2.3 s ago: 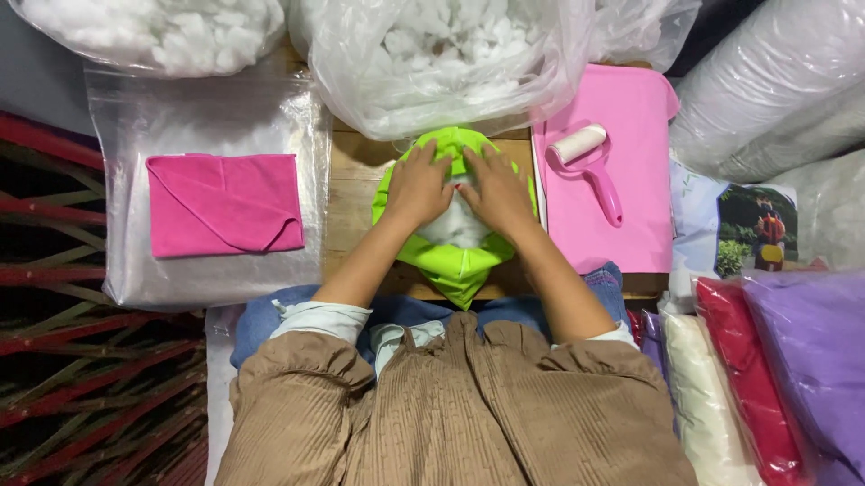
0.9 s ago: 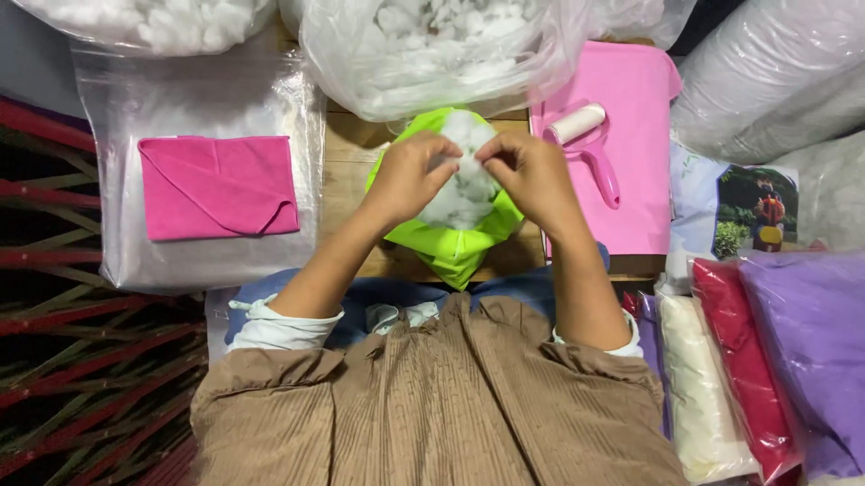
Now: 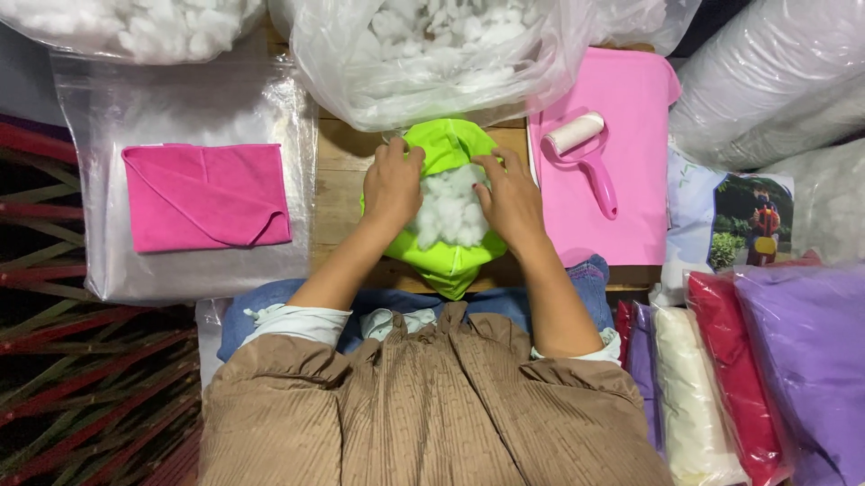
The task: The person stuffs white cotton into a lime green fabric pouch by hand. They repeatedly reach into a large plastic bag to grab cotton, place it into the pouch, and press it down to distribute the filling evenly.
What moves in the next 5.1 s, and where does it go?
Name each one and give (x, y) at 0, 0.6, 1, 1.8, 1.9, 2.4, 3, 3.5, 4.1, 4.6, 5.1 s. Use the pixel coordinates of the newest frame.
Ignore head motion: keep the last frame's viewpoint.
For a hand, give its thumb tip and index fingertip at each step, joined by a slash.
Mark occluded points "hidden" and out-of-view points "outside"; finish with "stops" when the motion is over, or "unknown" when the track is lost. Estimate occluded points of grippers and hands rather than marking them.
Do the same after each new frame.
left hand: (411, 186)/(416, 163) (422, 158)/(416, 141) (440, 209)/(436, 202) (443, 198)/(443, 175) (440, 193)/(432, 171) (457, 220)/(441, 172) (448, 227)/(445, 178) (438, 249)/(446, 190) (447, 224)/(439, 161) (450, 167)/(446, 124) (444, 73)/(439, 24)
right hand: (478, 188)/(476, 159) (482, 152)/(484, 135) (456, 191)/(456, 178) (478, 217)/(474, 204) (471, 215)/(468, 199) (473, 210)/(467, 185) (462, 211)/(452, 181) (479, 236)/(461, 215) (445, 191)/(452, 148) (464, 166)/(474, 113) (454, 65)/(460, 10)

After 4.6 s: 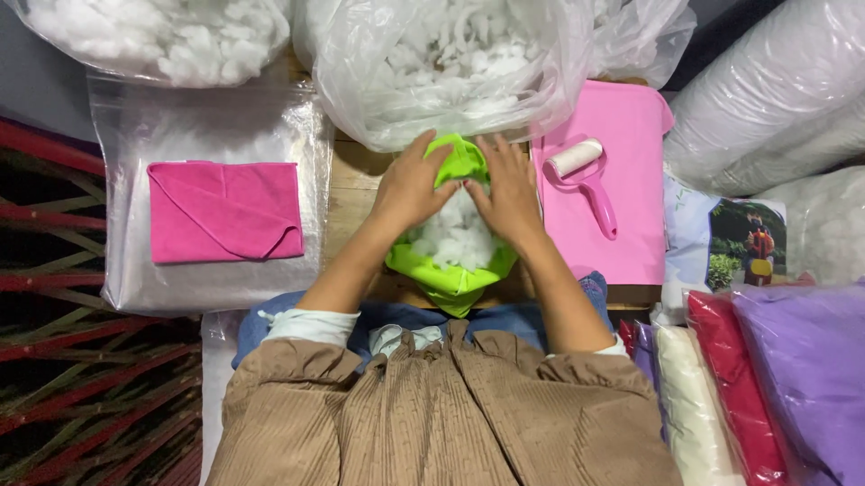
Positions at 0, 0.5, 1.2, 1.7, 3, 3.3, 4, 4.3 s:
handful of white cotton: hidden (457, 71) (503, 45) (463, 205) hidden hidden hidden hidden
left hand: (456, 186)/(452, 147) (450, 101)/(446, 58) (481, 61)/(482, 68) (434, 225)/(432, 189) (421, 197)/(427, 186) (426, 214)/(433, 173) (443, 216)/(445, 190) (437, 207)/(442, 185)
right hand: (469, 185)/(479, 136) (459, 94)/(466, 45) (504, 74)/(507, 54) (488, 224)/(502, 181) (484, 219)/(484, 198) (495, 223)/(470, 217) (484, 218)/(480, 188) (465, 224)/(468, 217)

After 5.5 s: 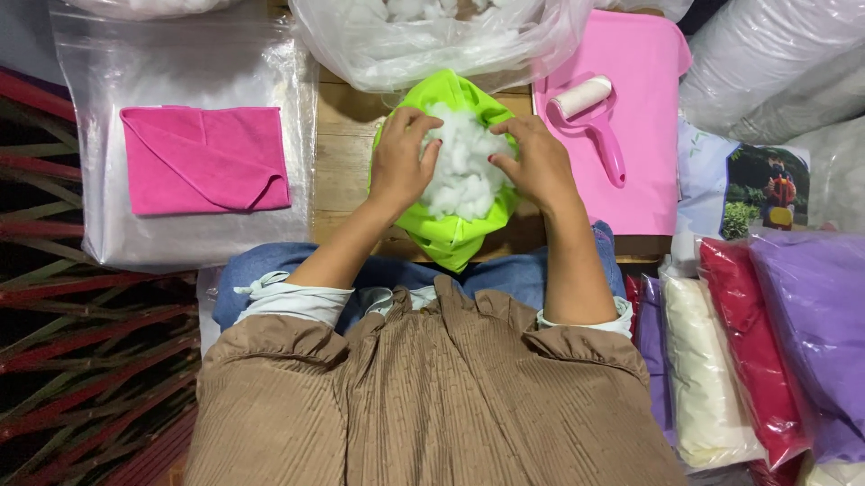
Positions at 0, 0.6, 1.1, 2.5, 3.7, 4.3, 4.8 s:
left hand: (437, 145)/(439, 125) (434, 138)/(444, 124) (452, 166)/(449, 163) (404, 93)/(403, 103) (453, 205)/(430, 159) (456, 201)/(444, 134) (468, 206)/(465, 131)
right hand: (494, 161)/(494, 131) (499, 148)/(509, 117) (489, 139)/(496, 115) (486, 112)/(493, 113) (495, 175)/(493, 158) (462, 186)/(463, 130) (501, 186)/(500, 165)

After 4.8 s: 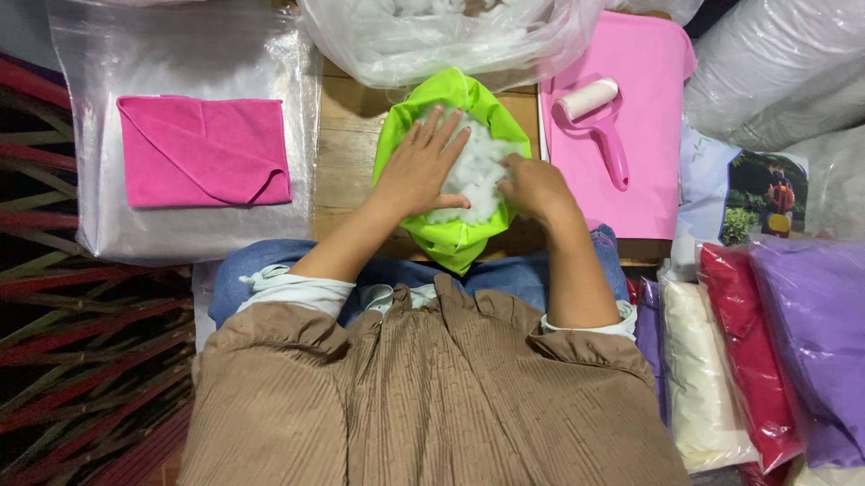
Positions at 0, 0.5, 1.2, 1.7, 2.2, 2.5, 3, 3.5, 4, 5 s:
white cotton filling: (468, 166) (455, 169) (456, 174) (458, 186) (458, 186) (458, 186) (453, 184) (458, 169) stops
handful of white cotton: hidden hidden hidden outside outside (474, 126) (453, 157) hidden hidden hidden
left hand: (469, 209)/(467, 133) (452, 206)/(448, 137) (456, 170)/(456, 114) (423, 25)/outside outside (460, 141)/(468, 129) (453, 171)/(452, 131) (430, 137)/(434, 113) (429, 151)/(433, 140) (432, 172)/(421, 145)
right hand: (501, 189)/(500, 168) (463, 166)/(471, 129) (482, 157)/(479, 127) (433, 24)/outside outside (485, 137)/(479, 117) (455, 169)/(453, 137) (486, 153)/(491, 117) (484, 153)/(484, 140) (480, 178)/(477, 158)

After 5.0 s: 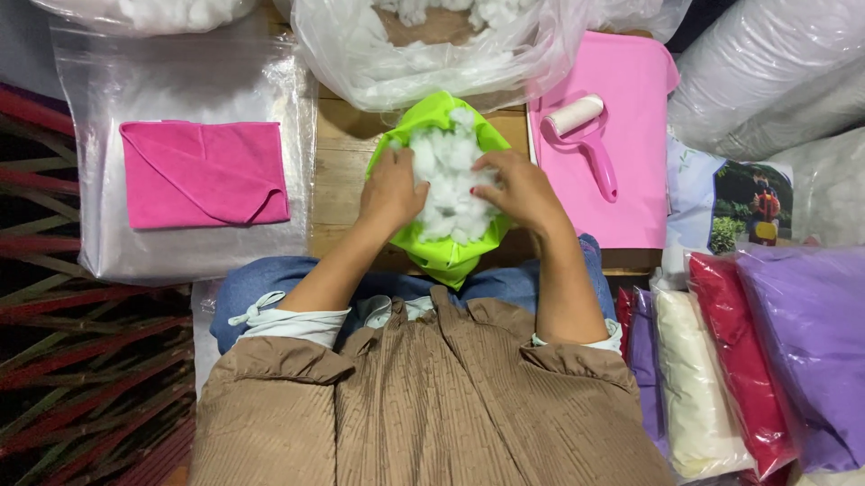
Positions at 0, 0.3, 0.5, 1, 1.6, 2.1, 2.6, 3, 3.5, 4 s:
left hand: (429, 186)/(418, 160) (435, 179)/(432, 158) (438, 183)/(422, 159) (453, 180)/(450, 148) (435, 239)/(450, 178) (445, 226)/(448, 163) (456, 232)/(454, 159) (447, 192)/(434, 154) (428, 187)/(423, 171) (442, 233)/(456, 174)
right hand: (476, 191)/(472, 172) (487, 190)/(483, 177) (473, 177)/(468, 158) (484, 151)/(471, 136) (465, 231)/(456, 216) (468, 206)/(462, 180) (476, 211)/(479, 199) (483, 176)/(475, 163) (440, 176)/(435, 147) (471, 244)/(473, 227)

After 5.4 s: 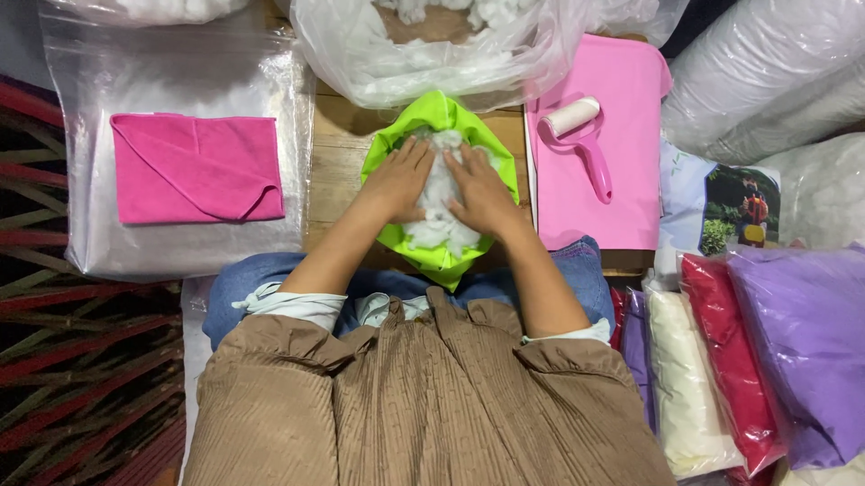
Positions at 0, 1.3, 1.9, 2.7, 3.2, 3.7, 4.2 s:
lime green fabric pouch: (439, 189) (440, 193) (453, 170) (447, 181) (447, 176) (451, 177) (445, 196)
white cotton filling: (439, 190) (441, 193) (452, 176) (447, 182) (446, 171) (452, 152) (446, 189)
left hand: (424, 216)/(431, 154) (442, 200)/(442, 158) (408, 132)/(402, 151) (400, 129)/(405, 126) (425, 229)/(417, 223) (414, 205)/(414, 202) (383, 168)/(379, 166)
right hand: (449, 197)/(444, 155) (453, 187)/(444, 151) (518, 152)/(521, 170) (505, 125)/(506, 118) (478, 214)/(486, 212) (487, 219)/(486, 212) (517, 178)/(521, 167)

